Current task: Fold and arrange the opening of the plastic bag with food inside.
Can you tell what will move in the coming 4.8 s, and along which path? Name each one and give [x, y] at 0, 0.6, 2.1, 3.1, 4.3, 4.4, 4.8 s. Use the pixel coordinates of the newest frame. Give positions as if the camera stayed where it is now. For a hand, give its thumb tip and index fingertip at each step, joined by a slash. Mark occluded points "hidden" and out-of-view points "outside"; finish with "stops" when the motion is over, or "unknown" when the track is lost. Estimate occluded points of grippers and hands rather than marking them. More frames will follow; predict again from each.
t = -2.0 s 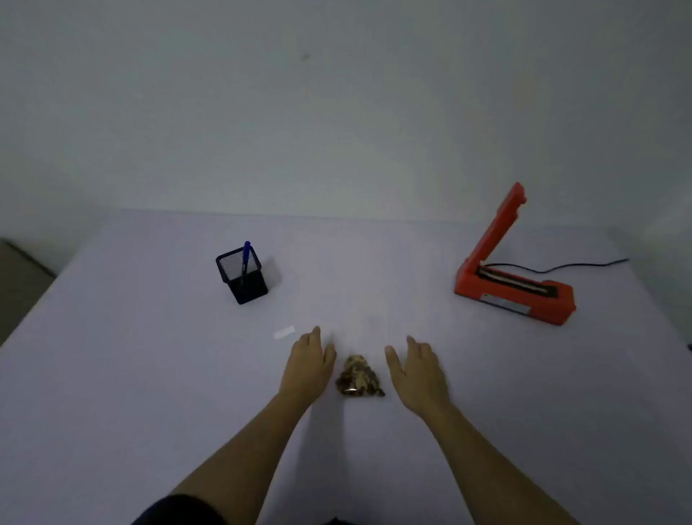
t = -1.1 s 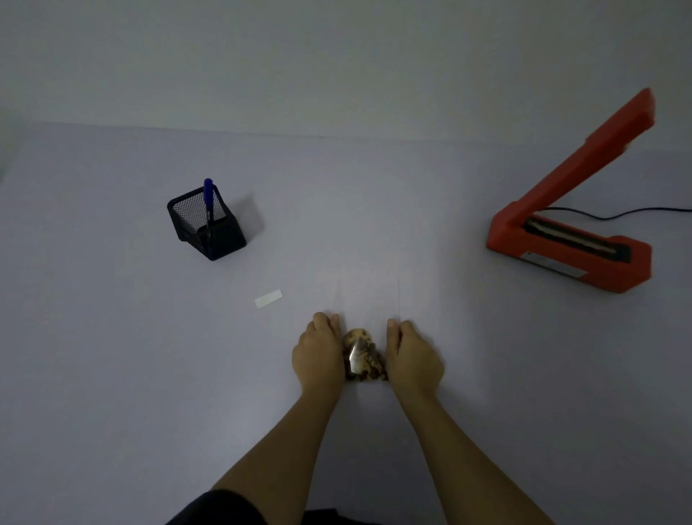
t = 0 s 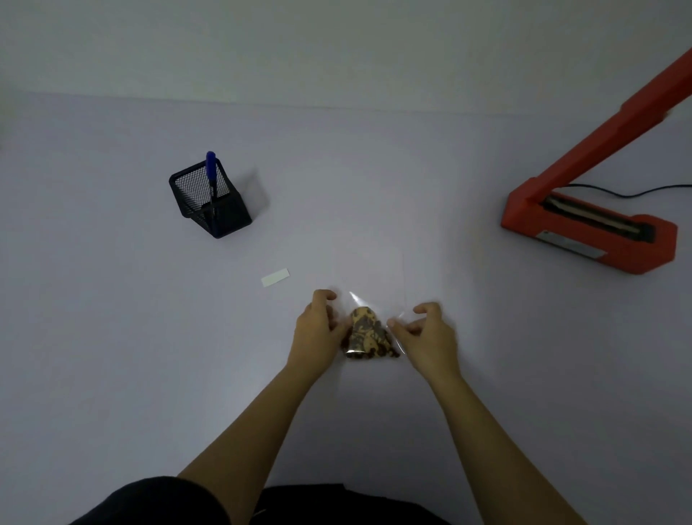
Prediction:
left hand: [350, 316]/[334, 297] [343, 321]/[333, 288] [339, 327]/[339, 326] [343, 305]/[346, 314] [354, 305]/[351, 271] [355, 305]/[349, 265] [350, 309]/[363, 303]
right hand: [390, 319]/[412, 312] [393, 328]/[411, 323] [394, 319]/[393, 316] [395, 312]/[390, 325] [387, 311]/[388, 283] [384, 311]/[395, 270] [390, 312]/[381, 300]

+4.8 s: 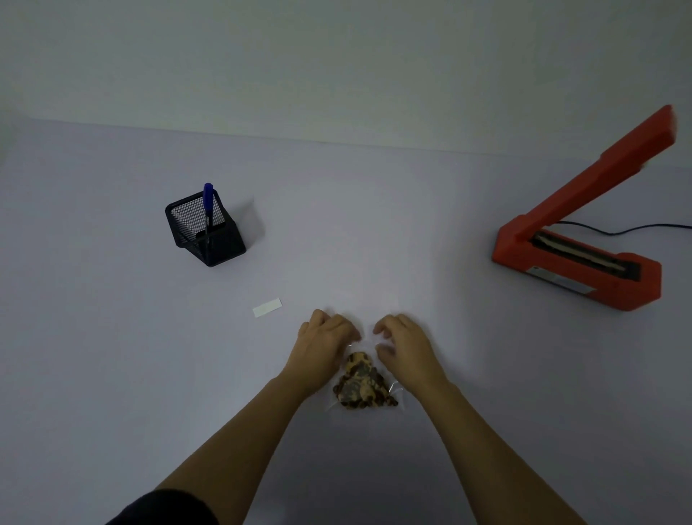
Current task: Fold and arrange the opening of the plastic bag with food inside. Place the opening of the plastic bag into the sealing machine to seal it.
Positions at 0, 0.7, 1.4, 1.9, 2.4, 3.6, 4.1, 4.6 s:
clear plastic bag of food: [365, 357] [365, 356] [363, 356] [363, 356] [363, 356] [362, 356] [382, 376] [382, 376]
left hand: [343, 342]/[357, 336] [348, 341]/[340, 290] [342, 346]/[347, 329] [347, 343]/[336, 292] [332, 364]/[351, 353] [341, 342]/[335, 295] [427, 275]/[425, 247] [511, 268]/[515, 231]
right hand: [383, 346]/[374, 332] [377, 344]/[393, 294] [385, 345]/[369, 329] [382, 346]/[388, 299] [389, 351]/[369, 353] [384, 347]/[400, 297] [523, 296]/[551, 292] [609, 303]/[633, 280]

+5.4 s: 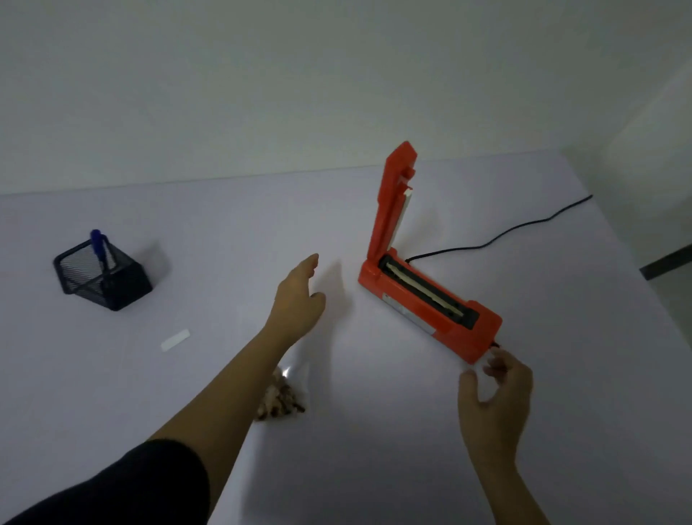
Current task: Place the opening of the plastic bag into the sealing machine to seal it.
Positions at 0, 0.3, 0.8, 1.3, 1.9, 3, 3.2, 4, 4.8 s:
clear plastic bag of food: [283, 383] [283, 383] [270, 366] [330, 355] [401, 343] stops
red heat sealing machine: [428, 303] [428, 303] [428, 303] [428, 303] [428, 303] [428, 303] [425, 300] [418, 300] [415, 298]
left hand: [316, 295]/[313, 255] [229, 334]/[224, 338] [244, 339]/[243, 357] [325, 323]/[321, 346] [380, 305]/[380, 332] [382, 300]/[382, 325] stops
right hand: [467, 371]/[490, 349] [336, 348]/[345, 347] [295, 337]/[301, 360] [372, 353]/[367, 358] [435, 347]/[433, 351] [479, 176]/[475, 150] [407, 186]/[393, 141] [485, 290]/[477, 270] [473, 316]/[478, 290]

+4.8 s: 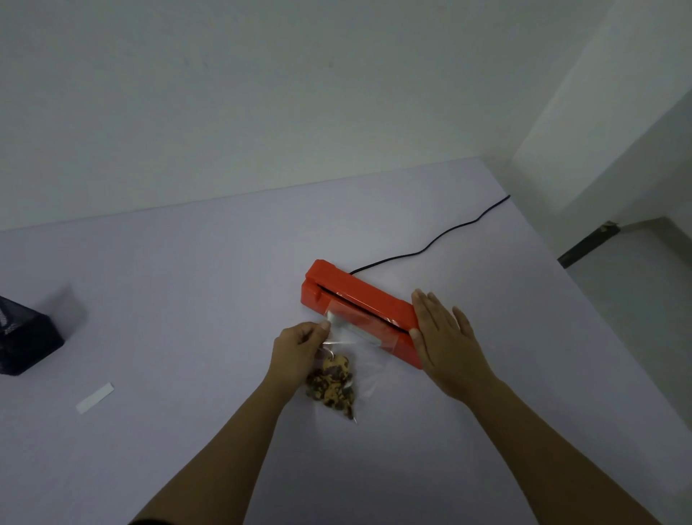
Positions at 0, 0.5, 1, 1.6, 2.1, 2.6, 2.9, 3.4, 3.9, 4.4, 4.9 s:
clear plastic bag of food: [347, 359] [348, 360] [347, 359] [347, 358] [347, 358] [346, 357] [346, 355] [347, 350] [357, 339] [367, 336] [303, 380]
red heat sealing machine: [365, 311] [365, 312] [365, 310] [365, 310] [365, 311] [370, 314] [370, 313] [368, 310] [367, 308] [367, 308] [373, 299]
left hand: [326, 321]/[330, 344] [326, 322]/[332, 341] [326, 322]/[332, 340] [326, 322]/[333, 340] [326, 320]/[332, 341] [326, 319]/[332, 342] [327, 319]/[331, 342] [339, 302]/[337, 316] [353, 296]/[350, 300] [364, 304]/[359, 304] [265, 334]/[269, 345]
right hand: [415, 323]/[419, 296] [414, 323]/[419, 299] [413, 325]/[418, 297] [414, 325]/[419, 297] [414, 327]/[418, 291] [353, 235]/[389, 162] [365, 208]/[395, 164] [403, 356]/[422, 296] [403, 352]/[422, 298] [403, 356]/[422, 301] [367, 377]/[375, 347]

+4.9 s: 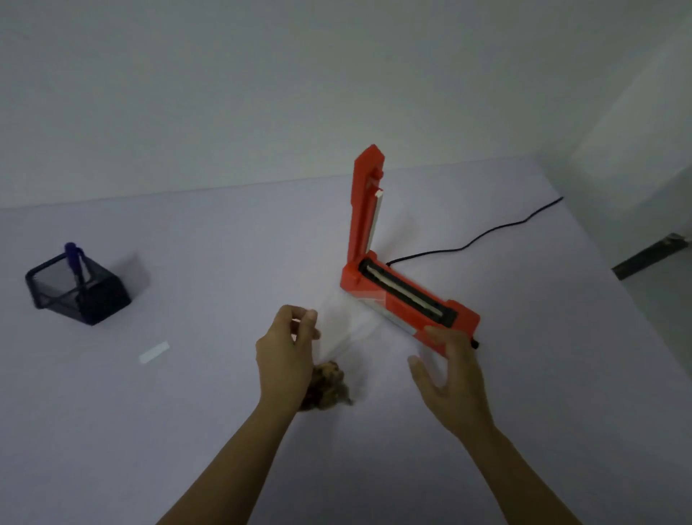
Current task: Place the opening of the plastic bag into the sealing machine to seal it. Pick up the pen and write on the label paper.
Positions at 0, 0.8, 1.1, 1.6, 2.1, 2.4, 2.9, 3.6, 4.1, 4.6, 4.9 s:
clear plastic bag of food: [337, 359] [298, 387] stops
blue marker pen: [79, 273] [79, 273] [79, 273] [81, 275] [61, 218] [96, 203] [141, 216] [169, 236] [171, 308] [196, 331] [184, 342]
small blue pen cap: hidden hidden hidden hidden [36, 262] [64, 252] [129, 271] [62, 394] [47, 390] stops
left hand: [307, 311]/[310, 322] [208, 341]/[193, 337] [4, 320]/outside [33, 292]/[55, 301] [45, 259]/[43, 248] [72, 246]/[82, 250] [116, 268]/[144, 278] [59, 391]/[59, 392] [66, 386]/[40, 371] [137, 375]/[143, 358] [136, 372]/[146, 357]
right hand: [400, 363]/[410, 335] [299, 352]/[310, 351] [164, 281]/[166, 279] [56, 243]/[71, 241] [38, 154]/[64, 164] [48, 159]/[90, 190] [117, 198]/[124, 233] [131, 229]/[137, 270] [128, 310]/[131, 327] [152, 329]/[161, 342] [137, 333]/[152, 347]

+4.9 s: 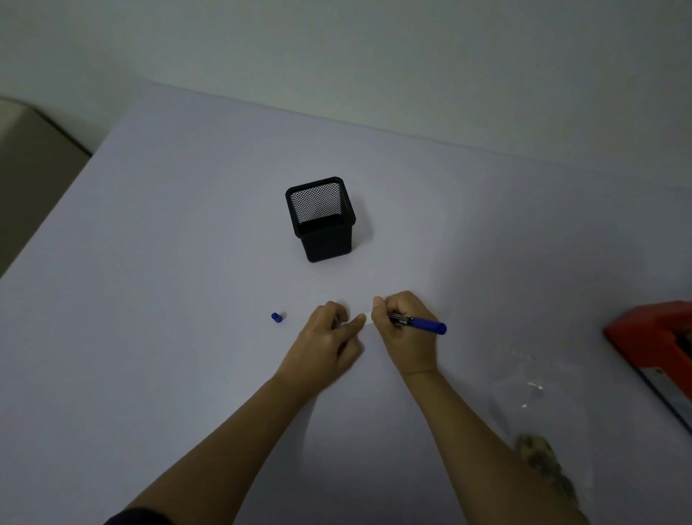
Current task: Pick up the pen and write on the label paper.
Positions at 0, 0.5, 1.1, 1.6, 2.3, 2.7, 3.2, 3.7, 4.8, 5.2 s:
left hand: [356, 334]/[359, 318] [354, 317]/[358, 311] [355, 323]/[353, 318] stops

